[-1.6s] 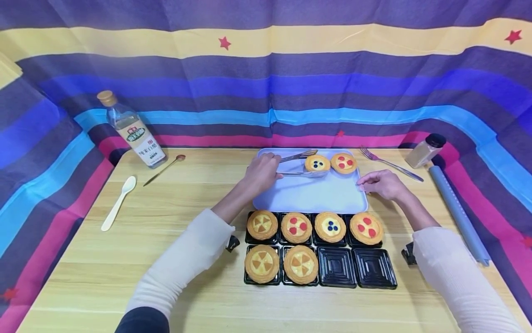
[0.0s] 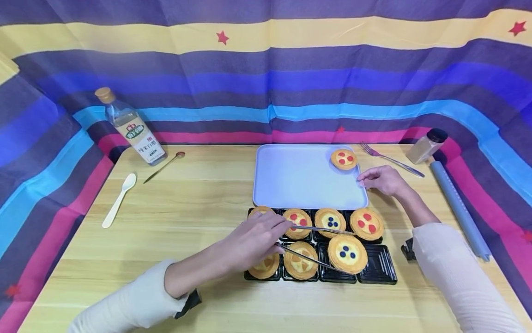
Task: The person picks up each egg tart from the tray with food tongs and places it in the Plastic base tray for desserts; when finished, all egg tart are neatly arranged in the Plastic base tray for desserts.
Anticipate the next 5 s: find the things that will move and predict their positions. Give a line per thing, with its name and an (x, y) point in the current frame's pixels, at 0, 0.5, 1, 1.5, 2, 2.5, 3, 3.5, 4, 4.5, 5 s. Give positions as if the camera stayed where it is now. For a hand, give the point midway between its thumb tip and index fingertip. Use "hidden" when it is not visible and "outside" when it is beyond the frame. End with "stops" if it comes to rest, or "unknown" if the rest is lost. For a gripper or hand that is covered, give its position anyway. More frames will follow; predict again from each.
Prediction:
metal food tongs: (306, 243) (306, 251) (306, 251) (307, 235) (310, 185) (311, 158) (318, 160) (318, 161) (312, 160) (304, 172) (314, 203)
egg tart with blueberries: (347, 254) (342, 262) stops
egg tart with strawberries: (344, 159) (344, 159) (344, 159) (344, 159) (344, 159) (344, 159) (344, 159) (343, 159) (340, 159) (337, 173) (354, 208)
left hand: (288, 241) (290, 248) (286, 249) (288, 234) (299, 187) (304, 162) (309, 164) (309, 164) (303, 163) (290, 178) (297, 204)

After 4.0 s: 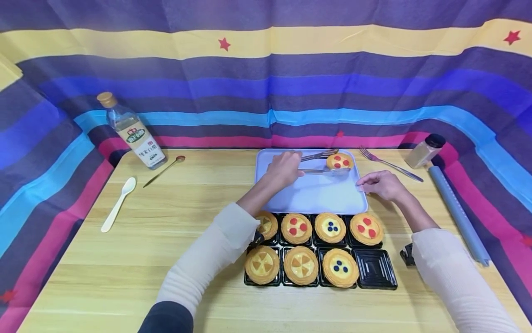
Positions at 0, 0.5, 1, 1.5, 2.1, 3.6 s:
metal food tongs: (312, 165) (304, 177) (314, 207) (330, 241) (339, 252) (258, 205)
egg tart with strawberries: (339, 163) (337, 177) (354, 212) (377, 256) (381, 267) (378, 268)
left hand: (303, 167) (290, 182) (297, 208) (316, 240) (323, 255) (246, 216)

